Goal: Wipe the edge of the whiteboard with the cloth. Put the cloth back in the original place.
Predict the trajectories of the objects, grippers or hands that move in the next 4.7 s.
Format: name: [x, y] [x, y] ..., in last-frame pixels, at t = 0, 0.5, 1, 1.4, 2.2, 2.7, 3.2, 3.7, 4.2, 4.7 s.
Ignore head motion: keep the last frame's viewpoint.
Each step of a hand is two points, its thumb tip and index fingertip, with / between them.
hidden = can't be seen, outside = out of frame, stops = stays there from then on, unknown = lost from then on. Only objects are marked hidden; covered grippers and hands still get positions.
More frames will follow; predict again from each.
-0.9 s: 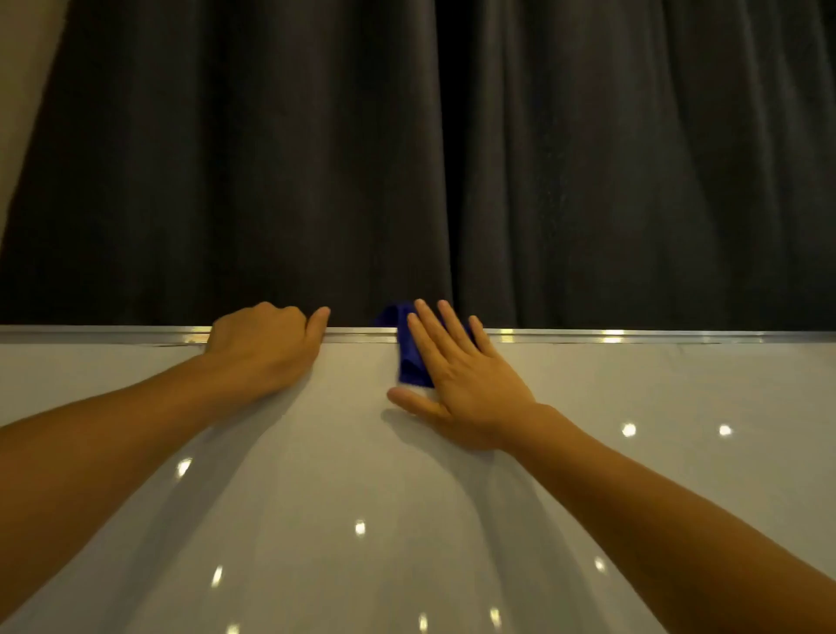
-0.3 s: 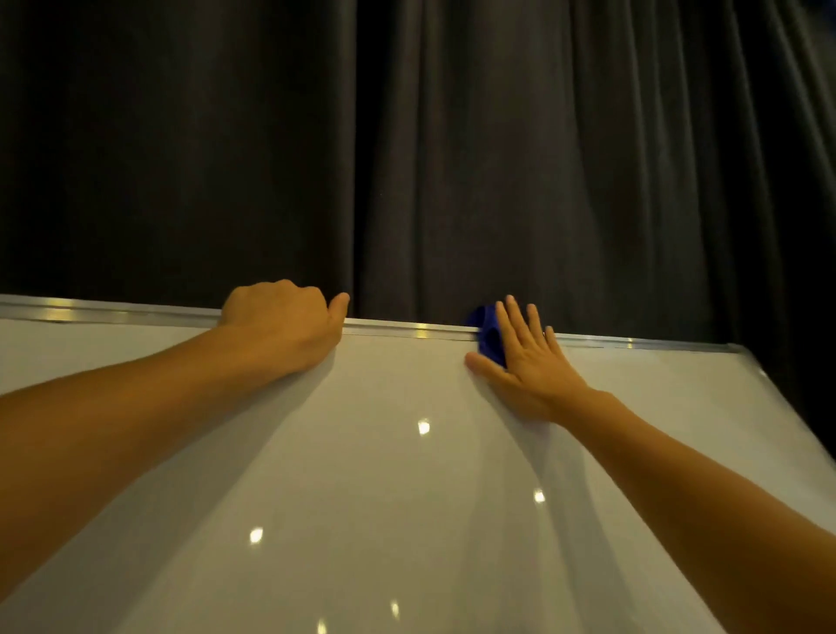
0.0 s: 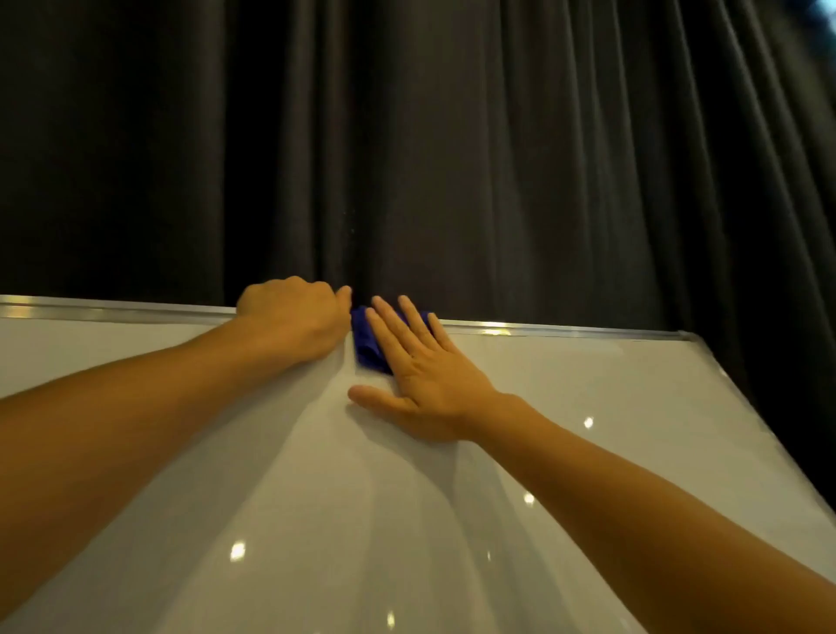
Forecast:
blue cloth: [384, 337] [534, 342] [586, 342] [637, 344] [679, 330] [706, 351] [795, 459] outside hidden hidden
left hand: [352, 288]/[320, 304] [499, 308]/[465, 332] [563, 316]/[526, 324] [613, 330]/[581, 328] [683, 341]/[659, 322] [723, 386]/[701, 366] [792, 426]/[751, 420] outside unknown
right hand: [357, 387]/[373, 307] [518, 384]/[511, 322] [568, 377]/[565, 324] [615, 377]/[613, 330] [696, 332]/[686, 329] [735, 378]/[722, 367] outside/[822, 512] outside unknown

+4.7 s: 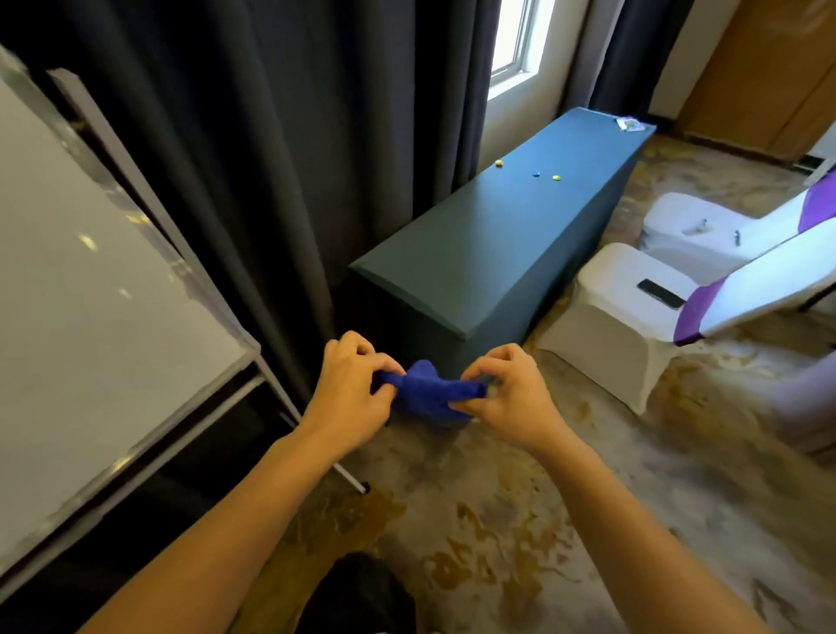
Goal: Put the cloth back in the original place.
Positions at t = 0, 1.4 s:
blue cloth: [428, 392] [452, 263]
left hand: [386, 385]/[403, 372] [459, 273]/[436, 279]
right hand: [451, 404]/[457, 387] [478, 257]/[462, 255]

